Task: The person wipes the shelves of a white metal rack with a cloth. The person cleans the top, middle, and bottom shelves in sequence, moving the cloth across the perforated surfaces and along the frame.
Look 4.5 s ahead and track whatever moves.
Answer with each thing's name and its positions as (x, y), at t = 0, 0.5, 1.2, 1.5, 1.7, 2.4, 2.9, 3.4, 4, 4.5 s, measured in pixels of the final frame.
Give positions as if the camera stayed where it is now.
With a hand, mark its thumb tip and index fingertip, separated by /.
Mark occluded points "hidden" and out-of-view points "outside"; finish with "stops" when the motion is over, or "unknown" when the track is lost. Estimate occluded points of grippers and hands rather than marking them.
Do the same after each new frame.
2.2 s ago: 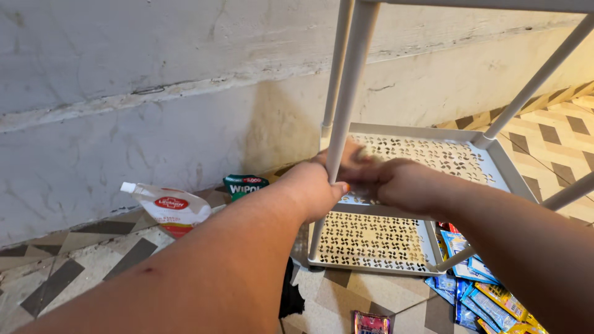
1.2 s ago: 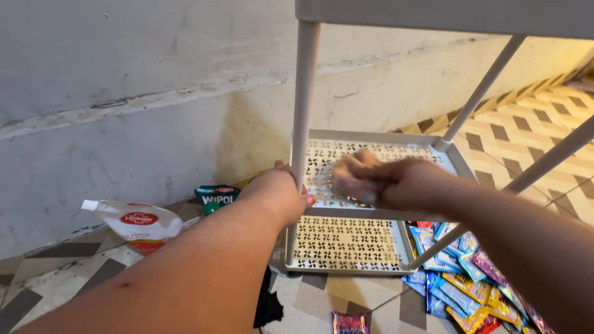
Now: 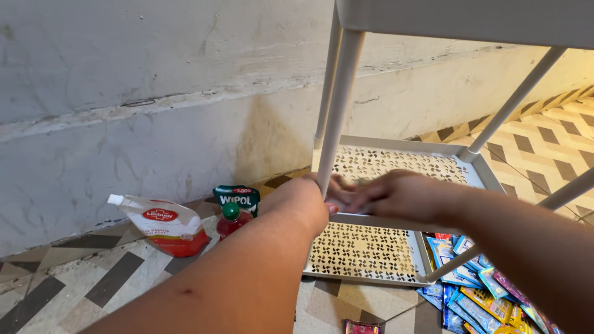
white tiered rack: (404, 167) (402, 172) (405, 171) (391, 175) (398, 176) (401, 180) (403, 180) (405, 182) (410, 181) (411, 179)
pinkish-brown cloth: (343, 193) (348, 185) (343, 189) (412, 164) (415, 222) (477, 257) (343, 239) (467, 254) (425, 245) (401, 242)
left hand: (330, 210)/(316, 193) (330, 209)/(314, 196) (332, 206)/(314, 193) (335, 210)/(315, 193) (331, 211)/(317, 196) (323, 208)/(308, 191) (322, 211)/(314, 190) (310, 218)/(307, 187) (308, 222)/(306, 191) (314, 214)/(314, 191)
right hand: (366, 212)/(352, 208) (351, 221)/(324, 204) (360, 225)/(343, 204) (406, 192)/(407, 163) (400, 200)/(404, 193) (487, 229)/(473, 224) (353, 215)/(346, 209) (477, 249)/(463, 228) (444, 265)/(428, 218) (423, 230)/(412, 234)

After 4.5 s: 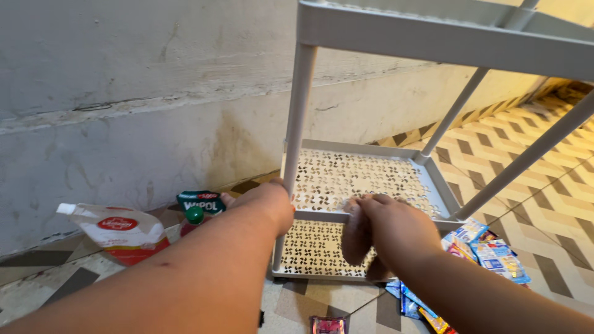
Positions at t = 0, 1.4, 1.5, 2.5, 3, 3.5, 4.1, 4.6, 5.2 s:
white tiered rack: (364, 178) (351, 183) (358, 185) (347, 179) (352, 182) (354, 186) (356, 184) (361, 178) (377, 155)
pinkish-brown cloth: (357, 234) (464, 263) (489, 253) (425, 173) (452, 231) (526, 178) (449, 218) (476, 215) (357, 208)
left hand: (281, 213)/(280, 192) (267, 183)/(263, 177) (297, 189)/(294, 181) (328, 219)/(338, 211) (337, 204)/(325, 206) (346, 208)/(328, 218) (339, 211)/(333, 205) (305, 193)/(301, 202) (336, 182)/(331, 181)
right hand: (375, 222)/(367, 227) (464, 226)/(449, 225) (478, 211)/(463, 215) (420, 177)/(432, 187) (432, 211)/(431, 219) (556, 167)/(511, 165) (454, 228)/(448, 224) (462, 211)/(494, 210) (383, 153)/(373, 144)

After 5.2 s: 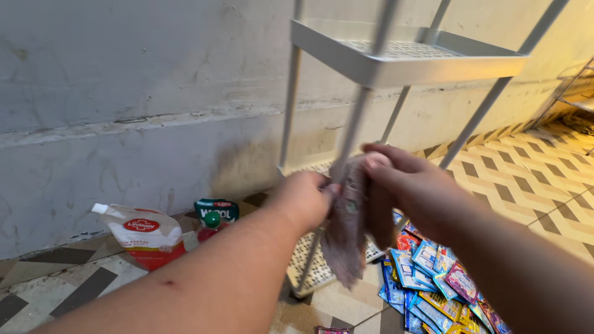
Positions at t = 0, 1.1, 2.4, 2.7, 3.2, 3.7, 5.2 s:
white tiered rack: (371, 167) (364, 185) (366, 176) (364, 174) (361, 180) (367, 177) (359, 182)
pinkish-brown cloth: (353, 213) (402, 216) (383, 240) (377, 243) (388, 247) (390, 243) (407, 306)
left hand: (335, 190)/(331, 189) (331, 153)/(329, 145) (372, 205)/(367, 196) (367, 206)/(369, 197) (371, 208)/(367, 200) (377, 211)/(373, 201) (278, 168)/(276, 157)
right hand: (375, 165)/(367, 158) (429, 203)/(428, 189) (388, 260)/(386, 245) (389, 253)/(377, 230) (400, 241)/(391, 237) (403, 251)/(390, 225) (404, 284)/(411, 284)

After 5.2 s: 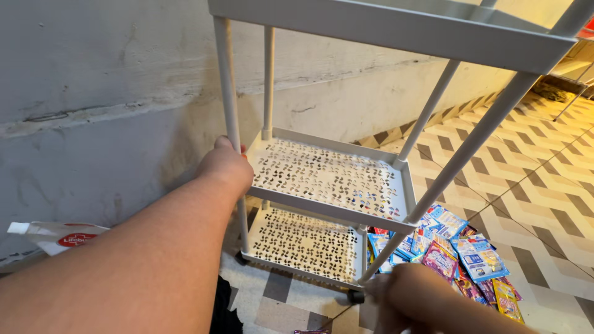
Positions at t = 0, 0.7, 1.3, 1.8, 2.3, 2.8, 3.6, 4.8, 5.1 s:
pinkish-brown cloth: (385, 302) (353, 205) (263, 197) (364, 207) (288, 195) (333, 203) (269, 194) (465, 122) (421, 192)
left hand: (239, 164)/(236, 152) (244, 171)/(242, 161) (244, 163)/(244, 170) (240, 170)/(244, 164) (244, 174)/(238, 163) (239, 175)/(239, 166) (242, 175)/(237, 164) (246, 111)/(238, 115) (247, 113)/(240, 117)
right hand: (381, 279)/(388, 277) (372, 220)/(370, 222) (256, 208)/(260, 204) (392, 224)/(383, 208) (316, 213)/(309, 196) (362, 221)/(353, 202) (290, 210)/(283, 193) (471, 106)/(474, 96) (430, 180)/(443, 167)

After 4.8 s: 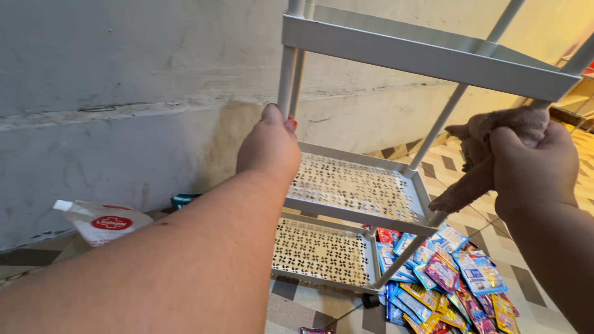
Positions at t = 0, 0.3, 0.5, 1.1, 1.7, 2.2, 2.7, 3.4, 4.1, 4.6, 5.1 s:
pinkish-brown cloth: (492, 144) (443, 207) (441, 214) (431, 215) (482, 147) (424, 222) (460, 174) (480, 133) (389, 186) (376, 186) (309, 184)
left hand: (288, 121)/(280, 125) (290, 123)/(282, 126) (290, 124)/(284, 126) (293, 128)/(284, 129) (289, 134)/(284, 127) (285, 138)/(284, 125) (286, 137)/(285, 130) (290, 138)/(286, 127) (302, 147)/(295, 142) (294, 164)/(296, 162) (294, 175)/(295, 176)
right hand: (498, 130)/(500, 121) (452, 197)/(465, 185) (458, 193)/(474, 176) (442, 197)/(435, 204) (514, 122)/(501, 120) (439, 202)/(445, 196) (480, 157)/(465, 153) (507, 128)/(504, 122) (379, 198)/(404, 178) (398, 209)/(381, 183) (322, 189)/(311, 175)

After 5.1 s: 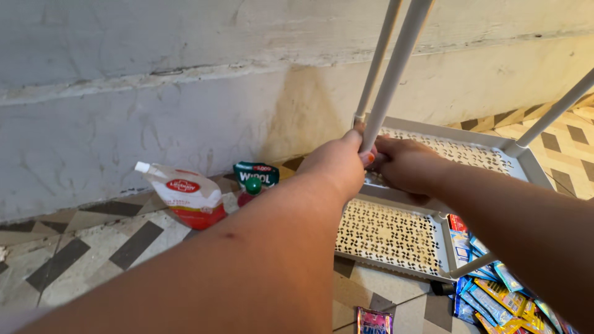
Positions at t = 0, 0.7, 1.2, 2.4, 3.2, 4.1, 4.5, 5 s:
white tiered rack: (441, 160) (444, 155) (437, 154) (429, 159) (434, 149) (428, 133) (423, 123) (419, 124)
pinkish-brown cloth: (379, 160) (378, 169) (375, 171) (474, 150) (449, 146) (439, 126) (438, 115) (433, 111)
left hand: (367, 150)/(367, 151) (362, 145)/(368, 159) (354, 141)/(362, 159) (354, 150)/(363, 160) (339, 154)/(347, 146) (341, 138)/(348, 124) (345, 130)/(350, 113) (354, 129)/(334, 118)
right hand: (395, 167)/(381, 149) (387, 181)/(375, 172) (391, 180)/(380, 176) (482, 176)/(473, 157) (430, 174)/(445, 146) (425, 151)/(438, 125) (424, 141)/(425, 119) (428, 141)/(422, 120)

